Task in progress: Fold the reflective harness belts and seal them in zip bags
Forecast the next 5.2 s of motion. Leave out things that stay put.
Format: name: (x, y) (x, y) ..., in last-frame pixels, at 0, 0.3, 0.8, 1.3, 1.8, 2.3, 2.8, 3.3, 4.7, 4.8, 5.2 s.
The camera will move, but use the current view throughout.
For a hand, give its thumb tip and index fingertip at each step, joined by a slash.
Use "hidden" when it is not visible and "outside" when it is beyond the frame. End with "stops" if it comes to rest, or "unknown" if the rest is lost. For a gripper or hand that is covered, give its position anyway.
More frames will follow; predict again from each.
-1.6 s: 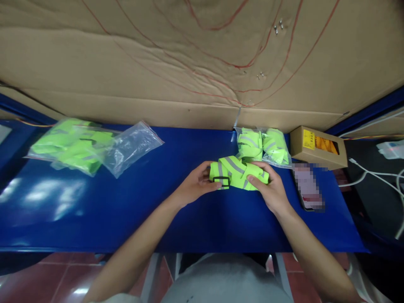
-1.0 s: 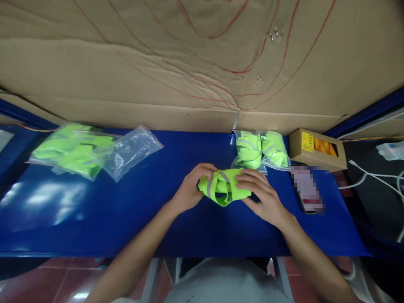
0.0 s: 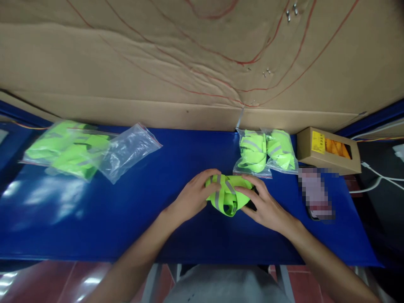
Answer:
neon yellow reflective harness belt: (229, 194) (230, 194) (235, 192) (242, 187) (246, 186) (247, 198) (246, 204) (236, 211) (207, 199) (206, 200) (204, 193)
left hand: (200, 192)/(219, 189) (201, 191)/(223, 183) (204, 197)/(225, 174) (219, 211)/(222, 171) (229, 205)/(235, 188) (224, 239)/(227, 230) (241, 252)/(248, 226) (230, 262)/(233, 262) (222, 256)/(219, 240) (214, 260)/(215, 251) (212, 262)/(216, 238)
right hand: (241, 203)/(234, 190) (241, 209)/(236, 188) (251, 205)/(250, 185) (270, 178)/(262, 181) (267, 176)/(262, 180) (262, 179)/(261, 181) (258, 179)/(257, 177) (242, 182)/(245, 170) (190, 172)/(185, 160) (190, 169)/(186, 157) (189, 158)/(185, 150)

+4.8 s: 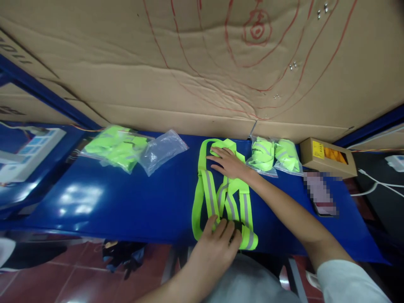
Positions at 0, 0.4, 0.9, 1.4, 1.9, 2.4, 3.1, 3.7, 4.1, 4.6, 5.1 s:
neon yellow reflective harness belt: (226, 192) (225, 186) (225, 191) (222, 196) (223, 183) (224, 181) (225, 180) (224, 176) (226, 177) (226, 178) (225, 181)
left hand: (235, 241)/(235, 234) (233, 243)/(236, 222) (230, 256)/(234, 248) (237, 270)/(235, 249) (231, 267)/(228, 241) (229, 263)/(228, 246) (231, 260)/(231, 248) (226, 255)/(226, 245) (230, 261)/(235, 243) (235, 253)/(242, 246) (239, 255)/(243, 246)
right hand: (211, 167)/(207, 158) (211, 158)/(207, 151) (205, 202)/(198, 184) (210, 194)/(205, 182) (243, 272)/(242, 242) (241, 264)/(243, 242) (240, 264)/(237, 240) (250, 255)/(250, 227) (249, 253)/(248, 227) (257, 221)/(250, 205) (222, 142)/(223, 135)

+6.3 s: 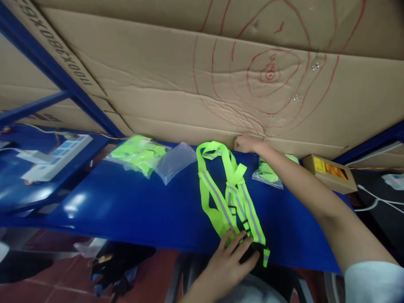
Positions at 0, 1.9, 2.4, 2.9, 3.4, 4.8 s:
left hand: (253, 263)/(260, 255) (246, 259)/(252, 260) (247, 257)/(253, 258) (248, 256)/(253, 257) (252, 261)/(257, 254) (236, 187)/(229, 177)
right hand: (228, 148)/(230, 147) (239, 145)/(238, 148) (235, 156)/(234, 159) (233, 152)/(236, 152) (236, 152)/(238, 145) (273, 201)/(270, 186)

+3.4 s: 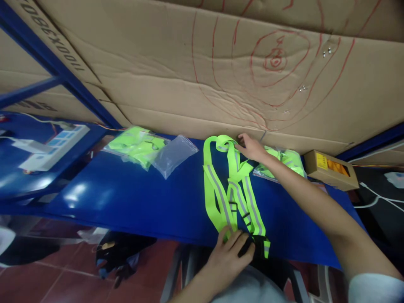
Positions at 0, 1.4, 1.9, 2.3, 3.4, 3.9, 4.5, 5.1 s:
neon yellow reflective harness belt: (232, 183) (234, 181) (235, 183) (236, 183) (238, 182) (238, 181) (240, 178) (242, 175)
left hand: (247, 253)/(253, 246) (235, 181)/(227, 171) (236, 179)/(228, 168) (242, 177)/(233, 167) (239, 175)/(238, 172) (239, 172)/(243, 165) (245, 181)/(247, 177) (228, 148)/(229, 137)
right hand: (236, 146)/(237, 138) (272, 196)/(269, 181) (320, 200)/(319, 193) (305, 205)/(305, 189) (254, 155)/(254, 161) (244, 161)/(249, 164) (264, 155)/(255, 149) (260, 150)/(259, 153)

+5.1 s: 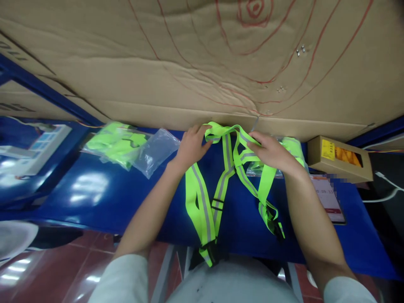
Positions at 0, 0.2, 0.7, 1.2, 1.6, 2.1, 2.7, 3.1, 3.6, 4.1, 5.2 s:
neon yellow reflective harness belt: (227, 173) (229, 171) (228, 174) (227, 173) (227, 176) (225, 182) (222, 181) (226, 182) (228, 180) (229, 177) (231, 177)
left hand: (212, 141)/(213, 128) (216, 137)/(216, 123) (248, 166)/(234, 171) (234, 159)/(234, 162) (240, 161)/(235, 158) (239, 158)/(239, 163) (227, 156)/(233, 147) (223, 149)/(245, 151) (243, 167)/(249, 164) (239, 196)/(245, 195) (220, 146)/(221, 130)
right hand: (247, 143)/(247, 146) (244, 142)/(243, 144) (250, 142)/(248, 143) (256, 145)/(250, 140) (255, 162)/(259, 165) (242, 187)/(239, 176) (238, 192)/(239, 177) (242, 187)/(237, 181) (261, 176)/(249, 179) (282, 169)/(282, 156) (303, 154)/(291, 158)

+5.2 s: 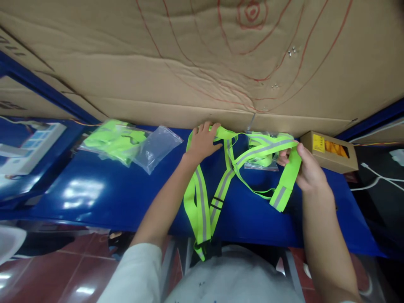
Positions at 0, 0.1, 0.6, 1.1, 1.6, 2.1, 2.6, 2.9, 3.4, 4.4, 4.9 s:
left hand: (219, 142)/(220, 126) (216, 138)/(218, 126) (209, 123)/(212, 127) (210, 121)/(209, 123) (218, 141)/(223, 118) (210, 130)/(211, 117) (205, 216)/(212, 214) (208, 217)/(214, 206) (217, 199)/(219, 191) (211, 242)/(216, 234) (223, 246)/(222, 244)
right hand: (296, 144)/(286, 148) (287, 143)/(283, 143) (281, 133)/(284, 129) (270, 141)/(275, 129) (237, 147)/(232, 118) (265, 134)/(262, 124) (282, 184)/(284, 165) (283, 189)/(282, 172) unknown

